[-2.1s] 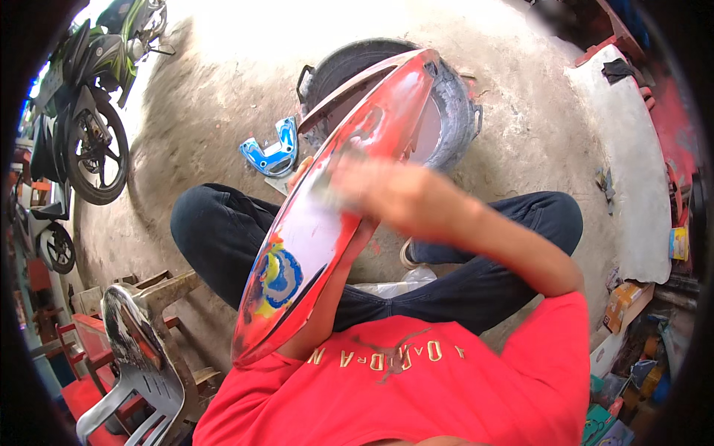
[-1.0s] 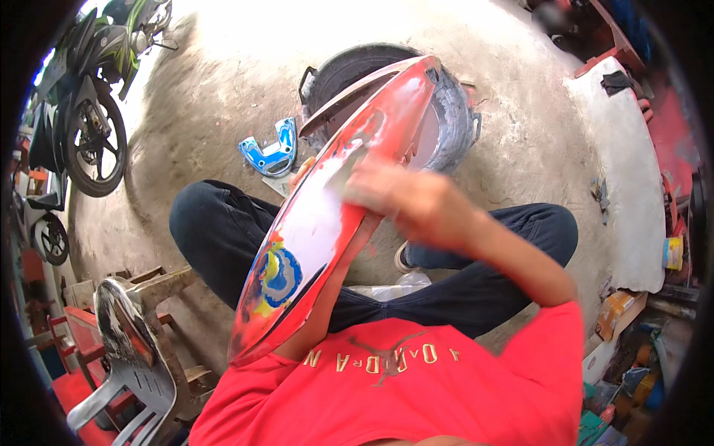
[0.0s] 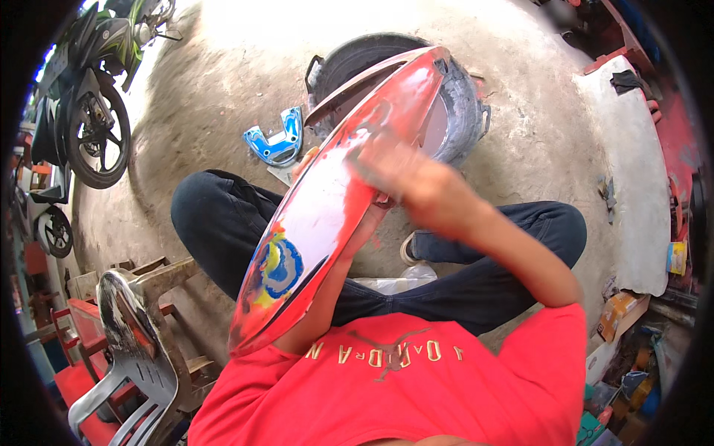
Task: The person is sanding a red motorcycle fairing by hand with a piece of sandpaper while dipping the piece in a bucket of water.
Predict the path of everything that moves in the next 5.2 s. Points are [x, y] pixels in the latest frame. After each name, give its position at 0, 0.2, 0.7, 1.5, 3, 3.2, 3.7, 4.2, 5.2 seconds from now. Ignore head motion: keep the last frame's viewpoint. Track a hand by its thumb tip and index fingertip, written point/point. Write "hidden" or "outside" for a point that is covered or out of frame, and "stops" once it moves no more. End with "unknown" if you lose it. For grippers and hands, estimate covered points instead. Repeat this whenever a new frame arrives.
gray sandpaper piece: [371, 154] [356, 189] [391, 147] [402, 139] [377, 146] [352, 197] [388, 125] [366, 158] [401, 136]
left hand: [314, 167]/[351, 148] [310, 163]/[350, 142] [312, 164]/[360, 144] [334, 182]/[360, 163] [320, 166]/[356, 149] [310, 160]/[352, 140] [324, 169]/[361, 149] [332, 180]/[355, 159] [326, 170]/[365, 148]
right hand: [400, 179]/[365, 155] [398, 195]/[355, 176] [412, 184]/[377, 159] [414, 179]/[388, 152] [385, 186]/[360, 161] [376, 203]/[349, 177] [389, 167]/[370, 139] [393, 190]/[367, 165] [405, 169]/[387, 140]

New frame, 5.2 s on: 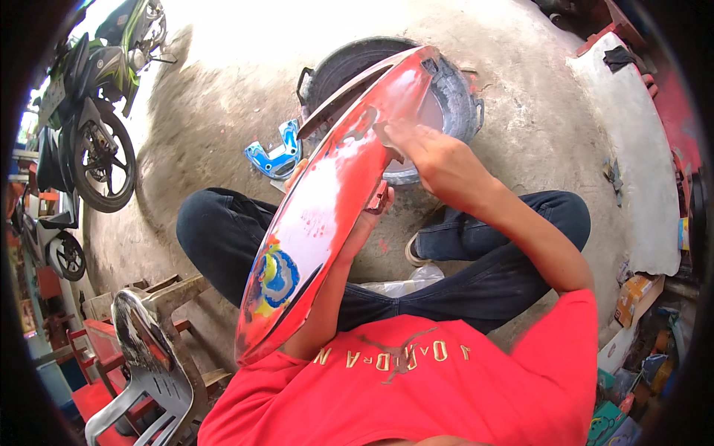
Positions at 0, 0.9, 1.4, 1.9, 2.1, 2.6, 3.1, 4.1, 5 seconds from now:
red motorcycle fairing: [327, 204] [327, 207] [327, 209] [329, 212] [326, 213] [325, 209] [331, 206] [334, 203] [335, 187]
gray sandpaper piece: [389, 139] [372, 164] [346, 238] [372, 135] [347, 196] [356, 196] [387, 134] [461, 91] hidden
left hand: [320, 180]/[357, 155] [312, 169]/[357, 150] [308, 171]/[355, 151] [309, 178]/[349, 154] [312, 179]/[349, 155] [321, 183]/[351, 158] [309, 176]/[353, 154] [325, 180]/[357, 160] [321, 194]/[350, 170]
right hand: [397, 172]/[376, 145] [386, 206]/[359, 181] [368, 245]/[339, 221] [383, 181]/[363, 152] [373, 219]/[346, 191] [381, 209]/[355, 185] [394, 175]/[367, 151] [460, 96]/[457, 95] [402, 132]/[403, 129]

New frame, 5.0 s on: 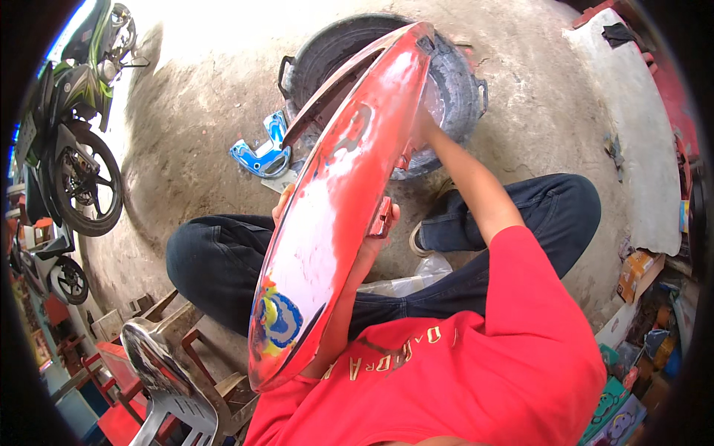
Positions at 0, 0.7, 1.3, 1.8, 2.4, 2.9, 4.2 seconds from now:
red motorcycle fairing: [331, 201] [323, 229] [322, 232] [322, 232] [324, 228] [324, 223] [324, 215]
gray sandpaper piece: hidden [336, 166] [344, 162] [322, 244] [323, 252] [341, 175] [355, 154]
left hand: [316, 210]/[346, 180] [316, 194]/[345, 166] [309, 185]/[340, 154] [300, 191]/[337, 161] [302, 188]/[338, 159] [307, 188]/[342, 160] [309, 199]/[337, 166]
right hand: [394, 115]/[395, 112] [371, 185]/[328, 158] [387, 192]/[336, 166] [358, 278]/[314, 263] [355, 275]/[309, 256] [386, 209]/[342, 189] [385, 186]/[352, 154]

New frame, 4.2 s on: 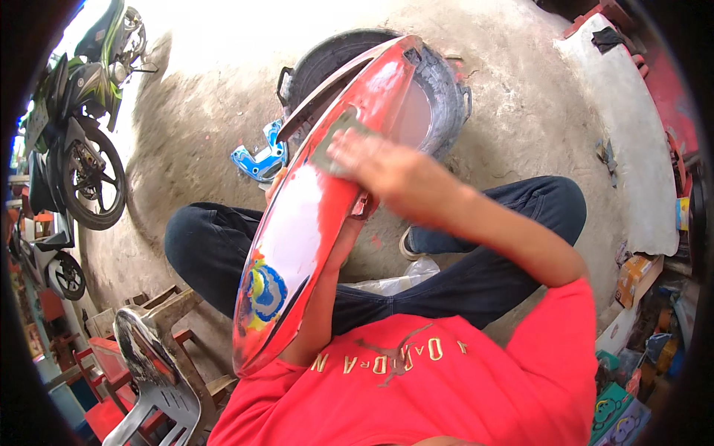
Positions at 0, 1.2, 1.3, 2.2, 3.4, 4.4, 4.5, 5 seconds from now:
red motorcycle fairing: [312, 203] [323, 191] [310, 193] [312, 198] [311, 207] stops
gray sandpaper piece: [341, 145] hidden hidden [339, 141] [322, 163] [357, 127] [365, 120] [358, 136]
left hand: [300, 188]/[327, 158] [305, 195]/[334, 173] [299, 201]/[325, 177] [302, 190]/[328, 167] [312, 186]/[335, 165] [320, 187]/[342, 161] [314, 189]/[341, 160] [307, 190]/[334, 168]
right hand: [368, 175]/[338, 145] [397, 134]/[394, 130] [381, 143]/[379, 140] [379, 151]/[342, 134] [356, 178]/[325, 155] [384, 162]/[360, 139] [392, 144]/[373, 121] [386, 161]/[361, 137]

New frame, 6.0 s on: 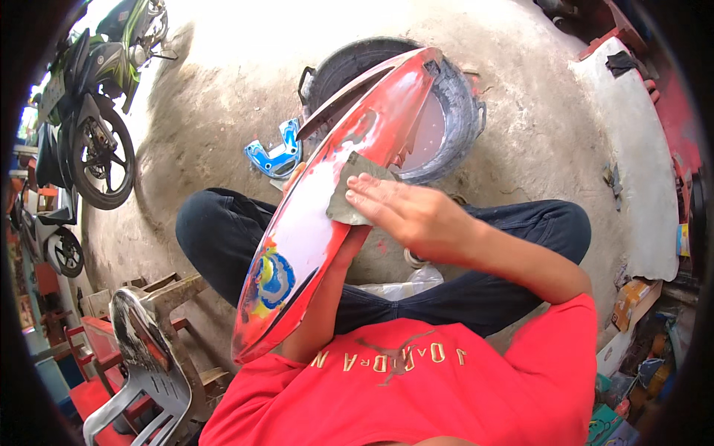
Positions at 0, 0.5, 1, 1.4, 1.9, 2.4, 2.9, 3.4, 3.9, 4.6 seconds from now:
gray sandpaper piece: [359, 191] [358, 185] [372, 133] [340, 193] [382, 121] [365, 146] [360, 167] [352, 207] [377, 166] [348, 220]
right hand: [386, 212]/[353, 192] [390, 205]/[357, 185] [407, 156]/[373, 142] [366, 216]/[336, 198] [402, 148]/[383, 124] [386, 176]/[361, 150] [389, 190]/[354, 174] [372, 239]/[335, 223] [389, 194]/[367, 167] [363, 253]/[332, 237]

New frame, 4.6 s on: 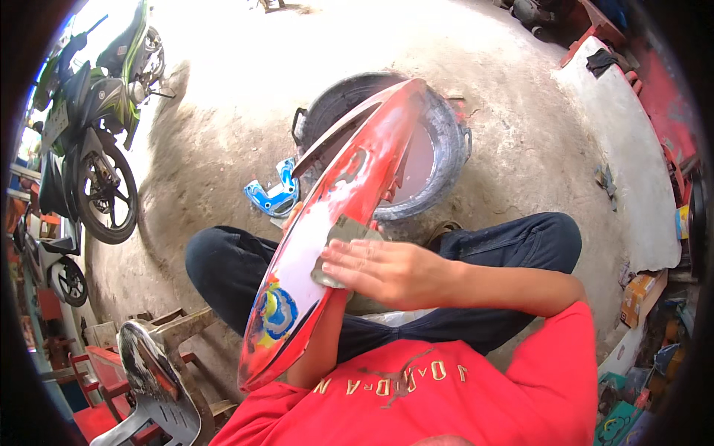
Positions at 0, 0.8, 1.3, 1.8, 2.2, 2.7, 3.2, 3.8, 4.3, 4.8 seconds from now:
gray sandpaper piece: [346, 252] [382, 166] [362, 218] [356, 225] [349, 241] [354, 195] [369, 167] [364, 169] [344, 235] [367, 176]
left hand: [327, 220]/[353, 200] [328, 220]/[350, 198] [326, 221]/[351, 194] [324, 217]/[352, 192] [308, 214]/[333, 193] [327, 224]/[345, 198] [331, 223]/[351, 200] [327, 215]/[347, 192] [324, 230]/[339, 208] [326, 223]/[350, 201]
right hand: [361, 282]/[331, 269] [399, 190]/[378, 171] [389, 232]/[357, 220] [380, 247]/[343, 238] [380, 255]/[339, 249] [377, 218]/[346, 202] [395, 185]/[365, 171] [382, 185]/[361, 162] [369, 246]/[334, 237] [395, 197]/[364, 178]

